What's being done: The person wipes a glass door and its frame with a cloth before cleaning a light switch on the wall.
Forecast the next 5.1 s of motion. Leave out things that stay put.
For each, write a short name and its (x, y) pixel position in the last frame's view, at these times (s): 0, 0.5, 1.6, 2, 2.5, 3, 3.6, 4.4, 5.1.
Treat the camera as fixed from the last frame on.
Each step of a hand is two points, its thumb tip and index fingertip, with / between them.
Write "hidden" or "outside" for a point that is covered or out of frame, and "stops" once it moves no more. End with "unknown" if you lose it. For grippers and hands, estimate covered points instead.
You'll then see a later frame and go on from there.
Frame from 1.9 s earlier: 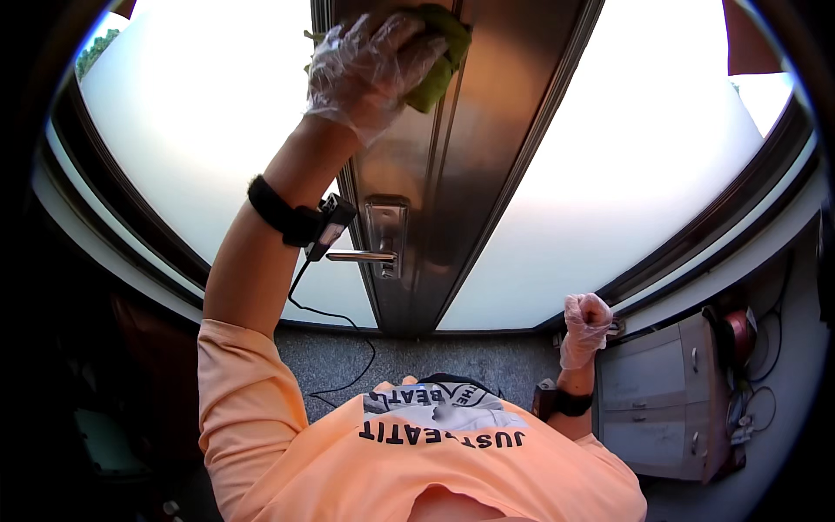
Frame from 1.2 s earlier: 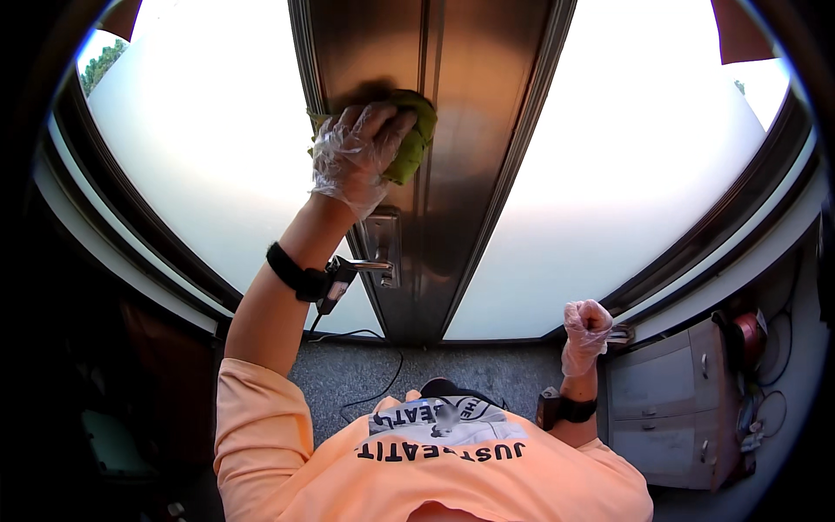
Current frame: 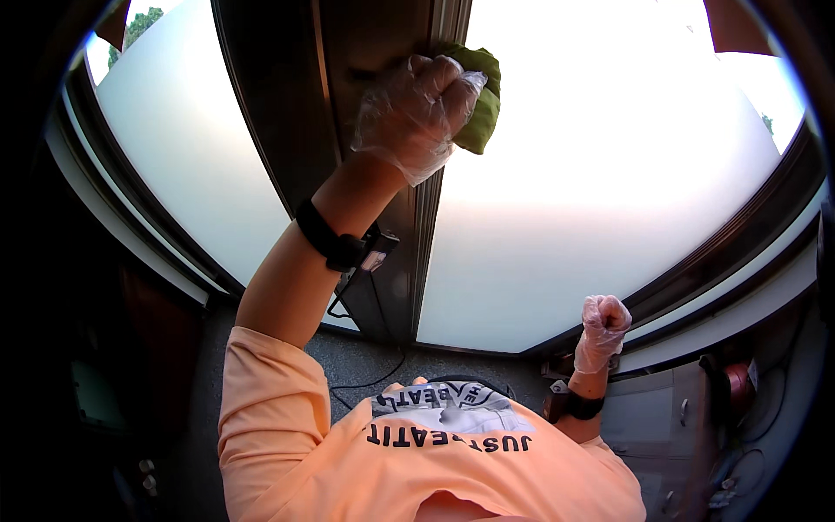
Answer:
green cleaning cloth: (476, 102) (459, 113) (438, 189) (450, 213) (463, 205) (485, 175) (523, 177) (523, 186) (507, 226)
left hand: (444, 116)/(477, 81) (432, 130)/(454, 90) (459, 207)/(440, 163) (444, 221)/(426, 184) (455, 233)/(446, 194) (434, 229)/(428, 193) (344, 245)/(339, 244) (355, 248)/(345, 249) (366, 240)/(354, 242)
right hand: (587, 302)/(604, 325) (608, 290)/(620, 310) (458, 199)/(485, 135) (461, 201)/(479, 178) (449, 203)/(462, 186) (485, 128)/(495, 122) (525, 114)/(528, 106) (521, 131)/(529, 116) (507, 175)/(511, 167)

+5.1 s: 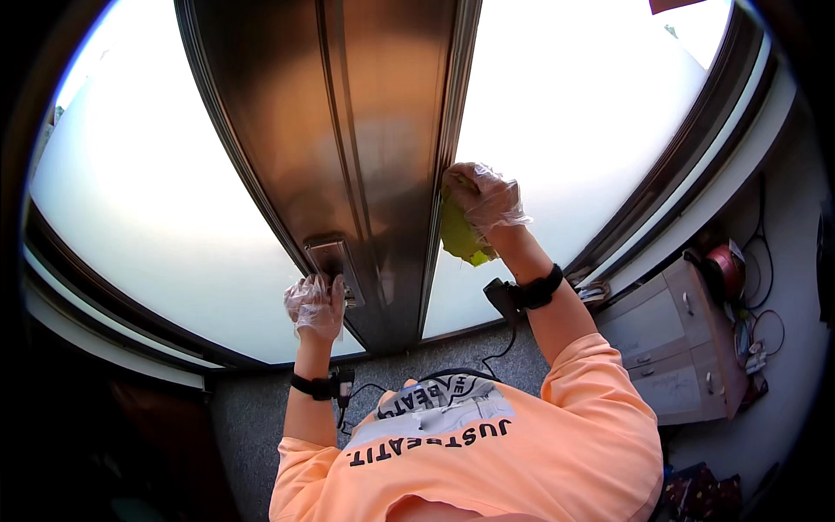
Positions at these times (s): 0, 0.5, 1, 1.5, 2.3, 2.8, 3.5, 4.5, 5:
green cleaning cloth: (463, 227) (447, 179) (448, 191) (449, 110) (419, 297) (384, 267) (398, 150) (414, 199) (402, 252)
right hand: (447, 177)/(449, 167) (442, 104)/(450, 94) (448, 136)/(450, 125) (455, 46)/(456, 33) (402, 259)/(401, 250) (393, 277)/(375, 235) (399, 172)/(369, 160) (419, 222)/(392, 204) (423, 266)/(394, 251)

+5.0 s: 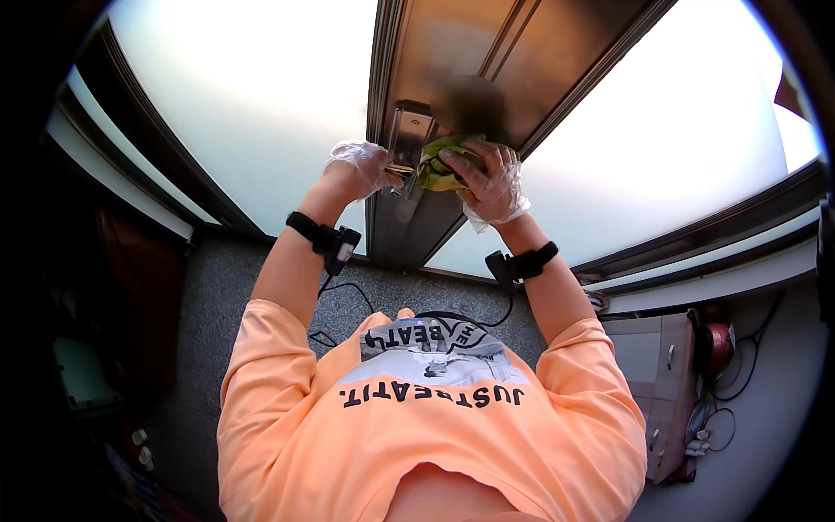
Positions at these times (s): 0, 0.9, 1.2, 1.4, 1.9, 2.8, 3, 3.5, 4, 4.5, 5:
green cleaning cloth: (446, 162) (443, 151) (449, 181) (444, 161) (436, 200) (488, 105) (498, 111) (540, 52) (633, 53) (630, 53) (614, 53)
left hand: (399, 182)/(379, 168) (420, 182)/(396, 168) (423, 179)/(395, 166) (420, 177)/(393, 166) (417, 174)/(391, 157) (408, 178)/(403, 175) (414, 179)/(408, 177) (418, 191)/(390, 180) (430, 203)/(390, 187) (428, 192)/(402, 190) (430, 188)/(401, 170)
right hand: (459, 185)/(441, 156) (441, 180)/(438, 169) (458, 204)/(453, 181) (451, 192)/(444, 156) (449, 214)/(431, 191) (499, 131)/(491, 95) (511, 131)/(497, 94) (555, 31)/(549, 5) (619, 47)/(643, 13) (624, 61)/(643, 21) (597, 56)/(620, 21)

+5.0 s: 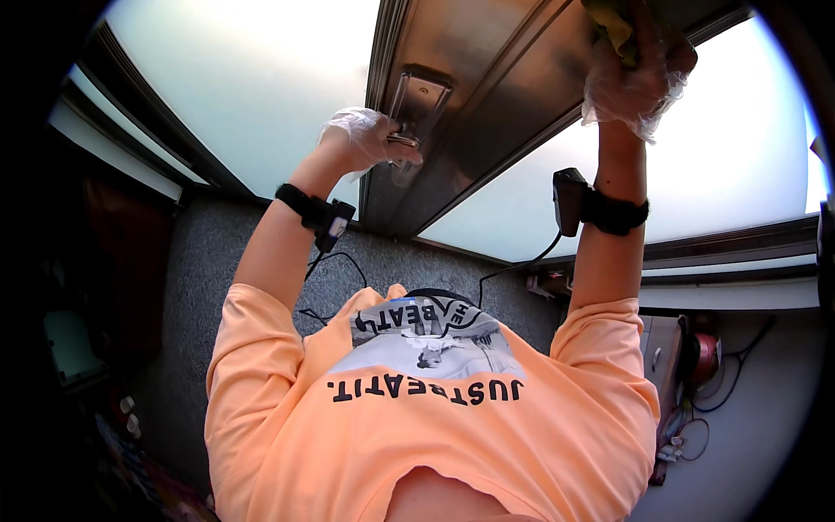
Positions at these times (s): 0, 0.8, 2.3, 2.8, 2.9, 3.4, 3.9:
green cleaning cloth: (624, 26) (547, 54) (477, 138) (592, 21) (506, 27) (556, 54) (501, 29)
left hand: (418, 157)/(388, 138) (420, 120)/(397, 113) (401, 124)/(419, 108) (408, 122)/(407, 118) (411, 123)/(409, 125) (427, 130)/(401, 139) (422, 144)/(433, 131)
right hand: (604, 27)/outside (547, 78)/(541, 40) (477, 141)/(460, 121) (563, 6)/outside (516, 51)/(512, 17) (552, 77)/(548, 45) (490, 58)/(471, 34)

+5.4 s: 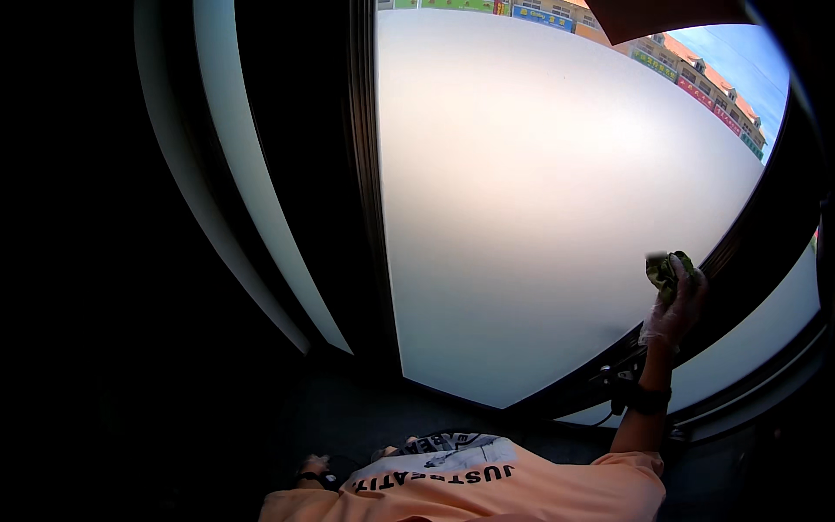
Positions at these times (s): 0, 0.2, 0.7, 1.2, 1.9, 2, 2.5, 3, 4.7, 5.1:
green cleaning cloth: (668, 273) (670, 262) (667, 288) (618, 287) (555, 193) (555, 188) (557, 209) (567, 220) (540, 261) (500, 266)
left hand: (328, 458)/(325, 459) (330, 418)/(325, 422) (360, 386)/(358, 390) (474, 320)/(483, 291) (525, 270)/(578, 236) (524, 267)/(576, 232) (532, 293)/(586, 265) (548, 285)/(610, 256) (518, 333)/(540, 285) (489, 326)/(489, 268)
right hand: (668, 283)/(676, 258) (664, 283)/(677, 249) (662, 299)/(678, 272) (578, 302)/(592, 288) (513, 233)/(522, 188) (506, 231)/(522, 183) (522, 259)/(526, 216) (533, 243)/(552, 194) (507, 302)/(517, 261) (464, 300)/(462, 263)

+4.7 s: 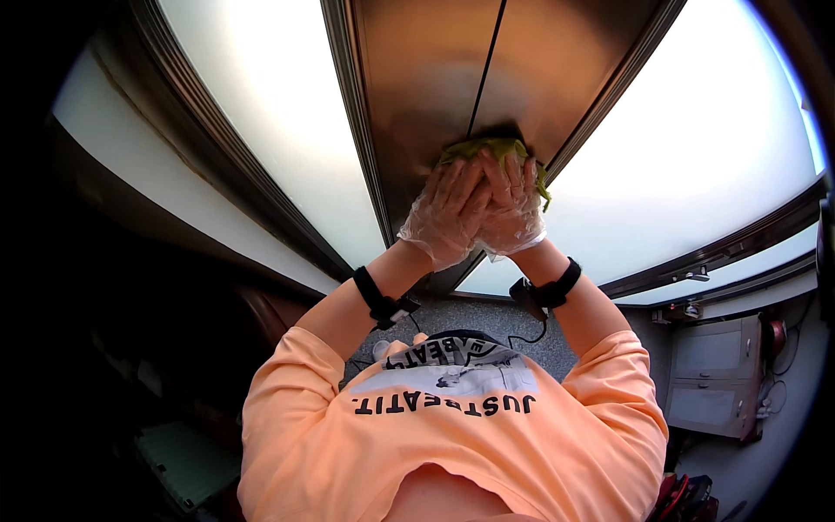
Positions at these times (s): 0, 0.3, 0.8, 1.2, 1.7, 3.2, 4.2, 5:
green cleaning cloth: (493, 157) (454, 161) (444, 196) (453, 199) (459, 127) (488, 96) (445, 148) (477, 143)
left hand: (477, 229)/(494, 182) (448, 222)/(440, 165) (452, 263)/(437, 203) (457, 265)/(450, 209) (451, 198)/(458, 141) (487, 188)/(515, 130) (447, 216)/(449, 157) (476, 214)/(495, 166)
right hand: (461, 199)/(465, 159) (420, 198)/(411, 163) (437, 227)/(419, 202) (450, 238)/(435, 219) (425, 181)/(418, 133) (470, 151)/(488, 105) (434, 185)/(421, 147) (469, 183)/(483, 144)

